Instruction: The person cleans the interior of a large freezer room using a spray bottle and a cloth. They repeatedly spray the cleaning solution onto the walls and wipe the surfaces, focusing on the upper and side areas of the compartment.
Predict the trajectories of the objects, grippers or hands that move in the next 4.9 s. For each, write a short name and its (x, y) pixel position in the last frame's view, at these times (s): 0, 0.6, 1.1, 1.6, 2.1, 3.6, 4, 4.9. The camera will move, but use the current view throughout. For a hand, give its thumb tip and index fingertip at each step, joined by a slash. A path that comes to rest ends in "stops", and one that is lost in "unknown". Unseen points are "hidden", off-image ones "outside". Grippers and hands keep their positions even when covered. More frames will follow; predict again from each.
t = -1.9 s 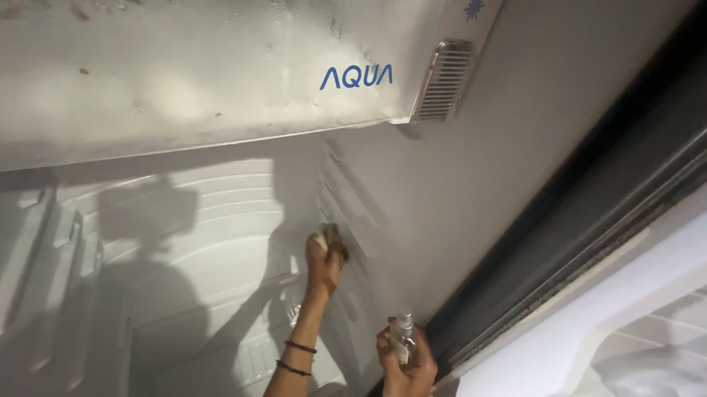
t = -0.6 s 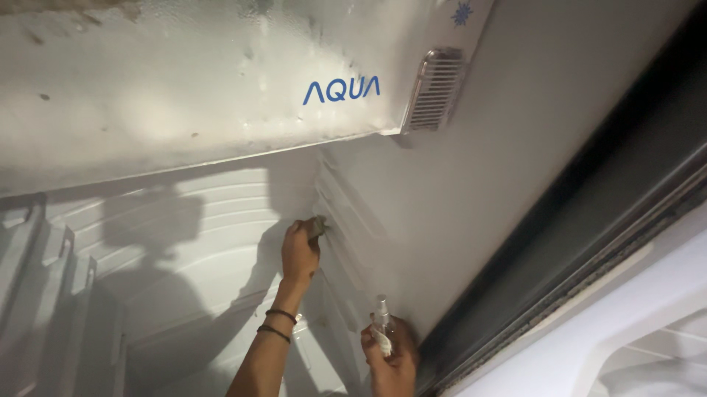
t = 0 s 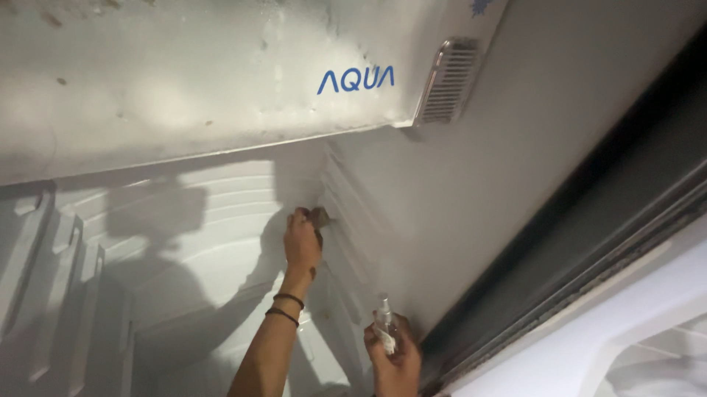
folded beige cloth: (316, 217) (320, 221) (339, 247) (336, 256) (362, 289) (385, 366) (404, 244) (376, 355)
small clear spray bottle: (386, 328) (376, 327) (380, 330) (400, 342) (406, 358) outside outside outside
left hand: (311, 232)/(313, 217) (311, 236)/(317, 223) (333, 269)/(334, 262) (332, 271)/(340, 253) (364, 301)/(357, 276) (377, 380)/(382, 356) (396, 260)/(395, 234) (372, 355)/(378, 335)
right hand: (371, 337)/(376, 317) (361, 334)/(367, 316) (365, 335)/(370, 317) (381, 346)/(388, 327) (387, 362)/(392, 338) outside/(427, 373) outside/(433, 385) outside/(431, 373)

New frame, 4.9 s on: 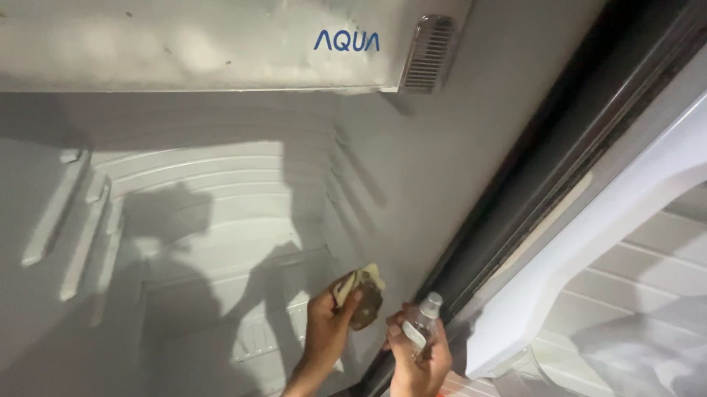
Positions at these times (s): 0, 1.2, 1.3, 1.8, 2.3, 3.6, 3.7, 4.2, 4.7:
folded beige cloth: (362, 294) (344, 315) (343, 312) (334, 205) (421, 202) (445, 215) (436, 232) (385, 330) (304, 272)
small clear spray bottle: (420, 328) (402, 324) (400, 325) (406, 327) (429, 341) (444, 362) (441, 363) (439, 360) (376, 324)
left hand: (358, 293)/(365, 280) (322, 310)/(338, 288) (336, 311)/(344, 292) (329, 206)/(323, 185) (418, 217)/(432, 196) (453, 242)/(467, 234) (439, 263)/(453, 258) (381, 337)/(389, 321) (308, 277)/(305, 266)
right hand: (395, 326)/(407, 308) (369, 322)/(376, 317) (370, 320)/(375, 316) (379, 318)/(383, 314) (401, 328)/(406, 324) (412, 346)/(421, 338) (410, 348)/(419, 340) (410, 348)/(415, 341) (356, 322)/(362, 320)

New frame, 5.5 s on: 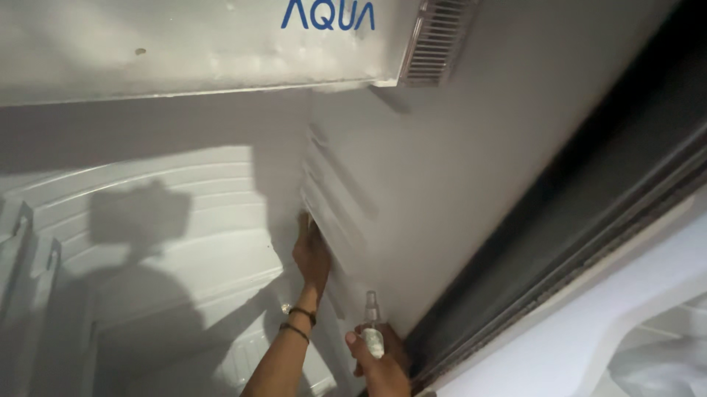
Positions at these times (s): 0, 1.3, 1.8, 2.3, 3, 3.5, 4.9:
folded beige cloth: (307, 223) (288, 236) (319, 268) (349, 327) (347, 305) (364, 369) (362, 306)
small clear spray bottle: (372, 333) (374, 364) (369, 358) (366, 357) outside outside outside
left hand: (315, 229)/(307, 211) (287, 249)/(289, 231) (319, 283)/(315, 261) (355, 341)/(347, 318) (356, 329)/(346, 296) outside/(364, 367) (366, 341)/(368, 310)
right hand: (351, 339)/(359, 337) (351, 364)/(358, 358) (347, 359)/(354, 355) (343, 361)/(349, 355) outside outside outside

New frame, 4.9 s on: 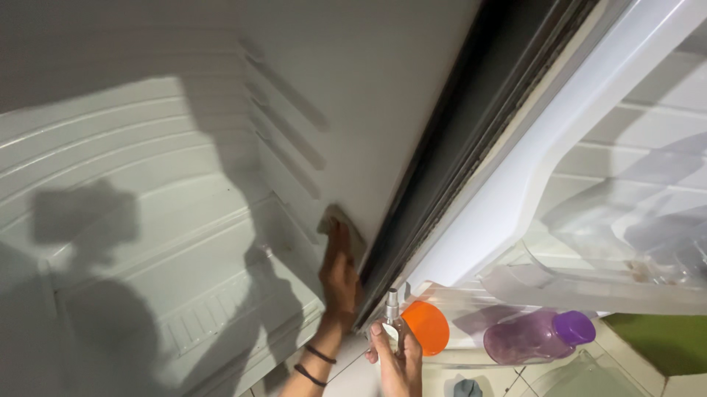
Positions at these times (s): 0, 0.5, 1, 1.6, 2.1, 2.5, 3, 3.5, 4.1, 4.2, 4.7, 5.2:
folded beige cloth: (337, 225) (349, 287) (314, 225) (331, 288) (284, 188) (314, 239) (269, 166) (322, 231) (284, 223) (283, 204) (336, 243) (309, 250)
small clear spray bottle: (391, 329) (372, 320) (378, 324) (373, 319) (379, 321) (363, 310) (361, 317) (359, 315) (380, 325) (384, 325) (378, 322) (370, 322)
left hand: (345, 255)/(343, 226) (355, 313)/(357, 289) (314, 239)/(306, 216) (321, 290)/(323, 267) (280, 195)/(279, 178) (314, 259)/(314, 235) (279, 174)/(264, 157) (332, 251)/(324, 226) (284, 237)/(276, 220) (289, 218)/(277, 197) (345, 267)/(336, 238) (305, 260)/(307, 248)
right hand: (377, 325)/(377, 327) (359, 319)/(358, 315) (363, 318)/(363, 317) (357, 316)/(356, 315) (363, 318)/(364, 318) (350, 309)/(350, 306) (346, 307)/(348, 303) (345, 315)/(348, 309) (366, 323)/(366, 320) (368, 323)/(368, 322) (360, 322)/(359, 318) (355, 322)/(354, 318)

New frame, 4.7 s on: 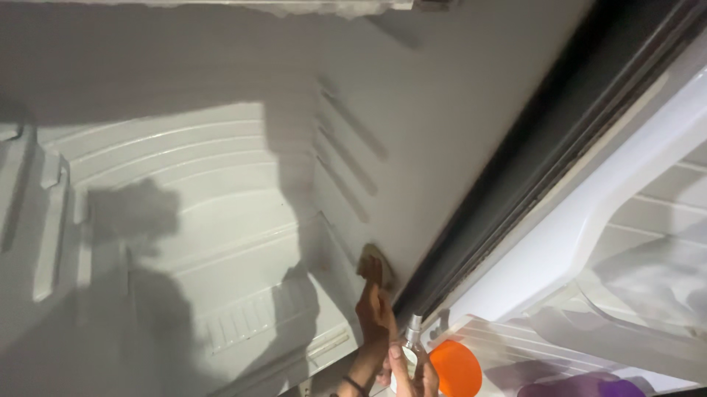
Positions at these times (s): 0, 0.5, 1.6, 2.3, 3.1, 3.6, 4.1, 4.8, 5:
folded beige cloth: (373, 266) (347, 269) (330, 226) (383, 290) (354, 251) (343, 286) (344, 238) (319, 246) (303, 207)
left hand: (380, 291)/(374, 260) (342, 279)/(345, 267) (335, 235)/(325, 214) (385, 307)/(383, 291) (362, 272)/(354, 245) (337, 302)/(336, 291) (349, 256)/(342, 229) (312, 256)/(311, 248) (298, 211)/(293, 200)

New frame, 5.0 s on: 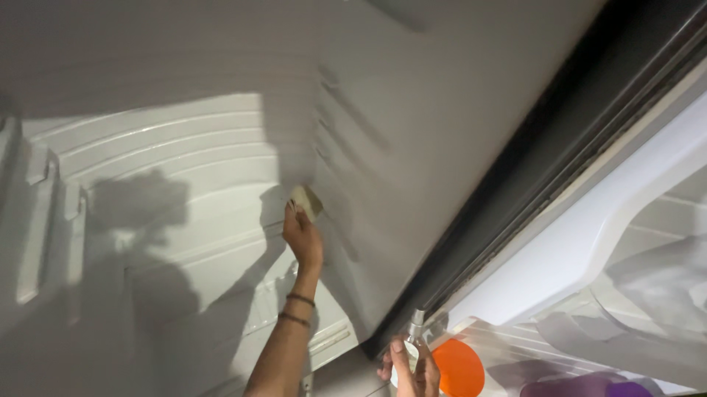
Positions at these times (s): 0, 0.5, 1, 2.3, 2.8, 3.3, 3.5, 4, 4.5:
folded beige cloth: (305, 202) (319, 182) (363, 241) (336, 335) (337, 332) (383, 312) (387, 316) outside outside
small clear spray bottle: (411, 348) (409, 354) (400, 350) (382, 335) (388, 328) (429, 318) (426, 328) outside outside
left hand: (299, 207)/(294, 195) (327, 183)/(319, 169) (372, 262)/(365, 236) (318, 331)/(326, 315) (337, 325)/(340, 313) (371, 300)/(384, 292) (376, 305)/(388, 299) (405, 394)/(403, 381) outside
right hand: (396, 343)/(395, 342) (385, 342)/(387, 339) (381, 346)/(382, 341) (364, 345)/(367, 319) (357, 337)/(362, 314) (406, 322)/(417, 310) (402, 330)/(409, 315) outside outside

